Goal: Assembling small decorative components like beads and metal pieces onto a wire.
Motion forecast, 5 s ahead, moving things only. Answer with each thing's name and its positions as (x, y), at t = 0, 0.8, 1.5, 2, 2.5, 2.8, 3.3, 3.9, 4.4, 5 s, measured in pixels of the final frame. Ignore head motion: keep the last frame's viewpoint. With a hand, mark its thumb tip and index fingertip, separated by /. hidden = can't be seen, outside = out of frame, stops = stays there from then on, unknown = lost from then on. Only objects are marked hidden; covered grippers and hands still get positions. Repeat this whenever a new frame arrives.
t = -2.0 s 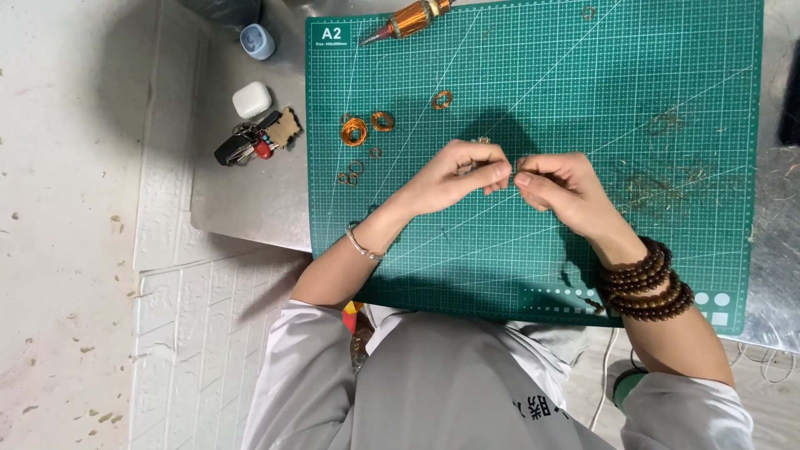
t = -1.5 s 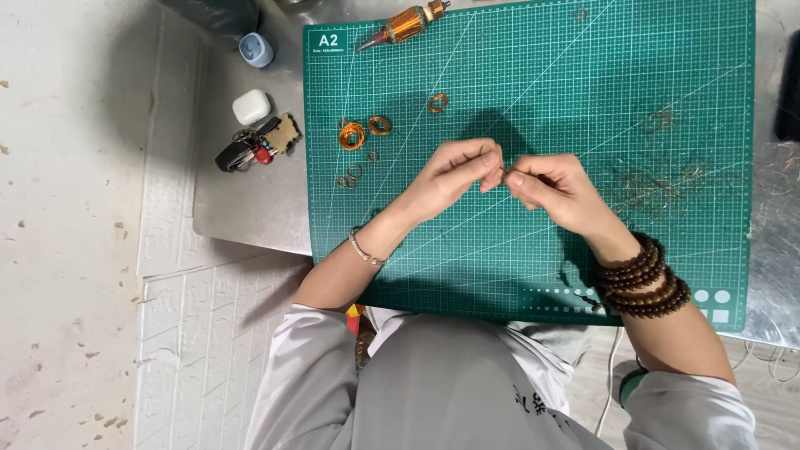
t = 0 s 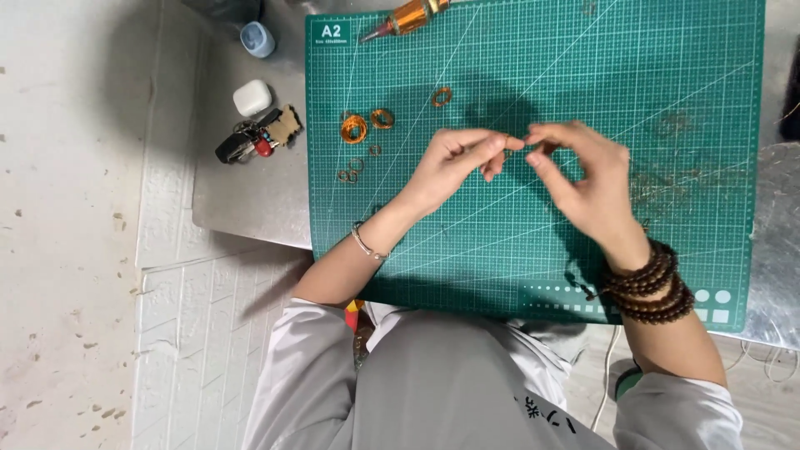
thin copper wire: (521, 143) (511, 153) (515, 152) (519, 161) (513, 156) (506, 149) (515, 142) (498, 153) (525, 155) (520, 158)
left hand: (500, 142)/(523, 141) (506, 164)/(528, 156) (501, 158)/(522, 156) (505, 165)/(524, 168) (502, 163)/(520, 167) (494, 155)/(514, 155) (499, 152)/(520, 144) (491, 152)/(506, 141) (511, 167)/(525, 161) (514, 169)/(525, 173)
right hand: (531, 153)/(525, 133) (526, 155)/(511, 152) (534, 154)/(524, 161) (532, 167)/(511, 143) (527, 155)/(513, 168) (521, 156)/(510, 178) (534, 141)/(521, 158) (520, 155)/(510, 180) (538, 135)/(528, 162) (527, 141)/(527, 153)

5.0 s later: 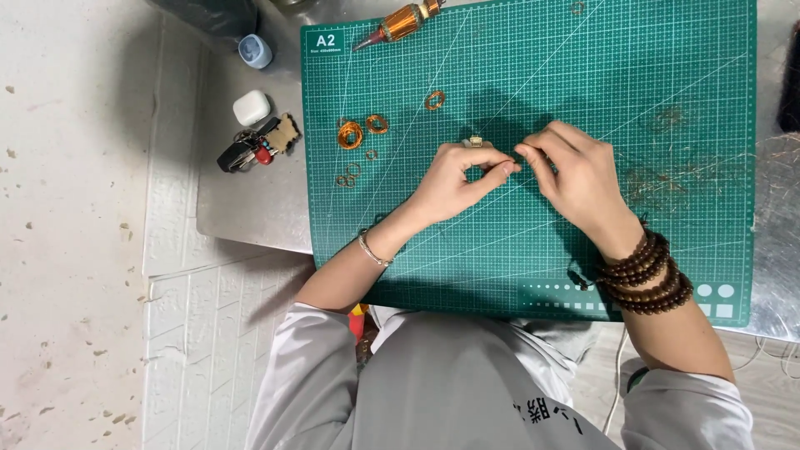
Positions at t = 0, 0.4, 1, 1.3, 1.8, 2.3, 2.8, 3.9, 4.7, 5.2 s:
left hand: (508, 169)/(520, 173) (505, 159)/(511, 173) (501, 153)/(509, 166) (496, 146)/(509, 154) (494, 142)/(508, 150) (499, 148)/(510, 157) (505, 152)/(507, 168) (501, 163)/(511, 181) (506, 162)/(518, 178) (502, 154)/(514, 176)
right hand: (521, 141)/(522, 152) (513, 152)/(510, 154) (515, 153)/(510, 153) (516, 153)/(511, 153) (522, 146)/(514, 152) (518, 150)/(511, 153) (513, 157)/(504, 160) (517, 156)/(507, 160) (524, 151)/(511, 145) (516, 150)/(507, 148)

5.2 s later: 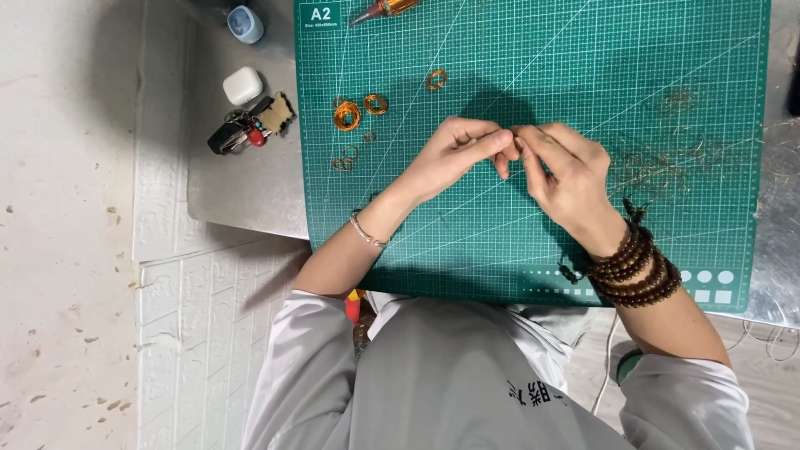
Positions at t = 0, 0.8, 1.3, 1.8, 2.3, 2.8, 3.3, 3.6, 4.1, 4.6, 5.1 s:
thin copper wire: (514, 134) (513, 134) (502, 135) (500, 132) (485, 108) (482, 100) (514, 126) (523, 134) (529, 143) (533, 147) (526, 145)
left hand: (509, 136)/(520, 160) (504, 132)/(517, 135) (491, 123)/(502, 120) (487, 118)/(499, 115) (438, 82)/(454, 73) (407, 67)/(426, 69) (506, 133)/(514, 123) (511, 140)/(520, 130) (516, 156)/(528, 157) (517, 157)/(530, 157) (514, 148)/(528, 149)
right hand: (523, 133)/(513, 130) (519, 135)/(506, 135) (512, 135)/(493, 142) (508, 131)/(494, 142) (510, 128)/(503, 128) (526, 131)/(516, 128) (530, 134)/(514, 132) (539, 131)/(525, 125) (547, 136)/(541, 135) (548, 138)/(542, 135) (534, 143)/(531, 137)

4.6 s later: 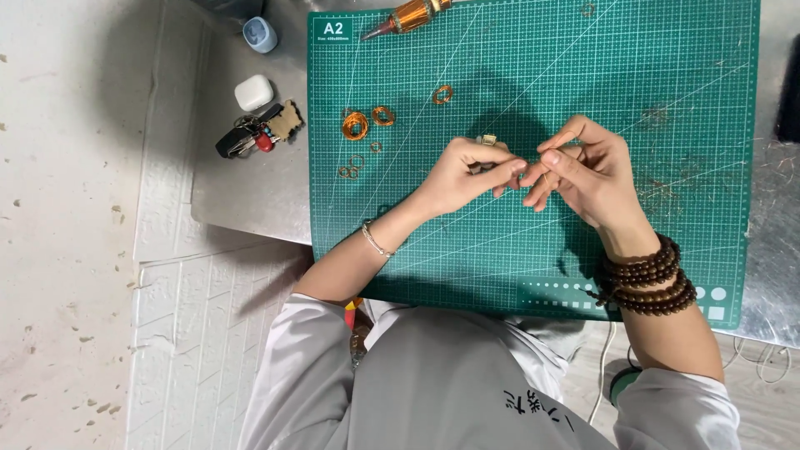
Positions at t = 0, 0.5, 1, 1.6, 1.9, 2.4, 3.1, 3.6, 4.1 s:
thin copper wire: (534, 161) (527, 159) (531, 149) (525, 144) (521, 139) (530, 144) (534, 161) (532, 164) (536, 171)
left hand: (518, 170)/(531, 170) (516, 162)/(529, 163) (510, 157)/(519, 167) (500, 140)/(511, 143) (493, 134)/(505, 138) (509, 149)/(516, 148) (516, 167)/(526, 171) (512, 161)/(521, 171) (517, 168)/(526, 180)
right hand: (549, 153)/(543, 150) (536, 157)/(533, 152) (559, 134)/(563, 138) (541, 147)/(543, 138) (550, 151)/(540, 146) (550, 142)/(539, 142) (556, 146)/(534, 143) (573, 155)/(552, 157) (567, 169)/(563, 170)

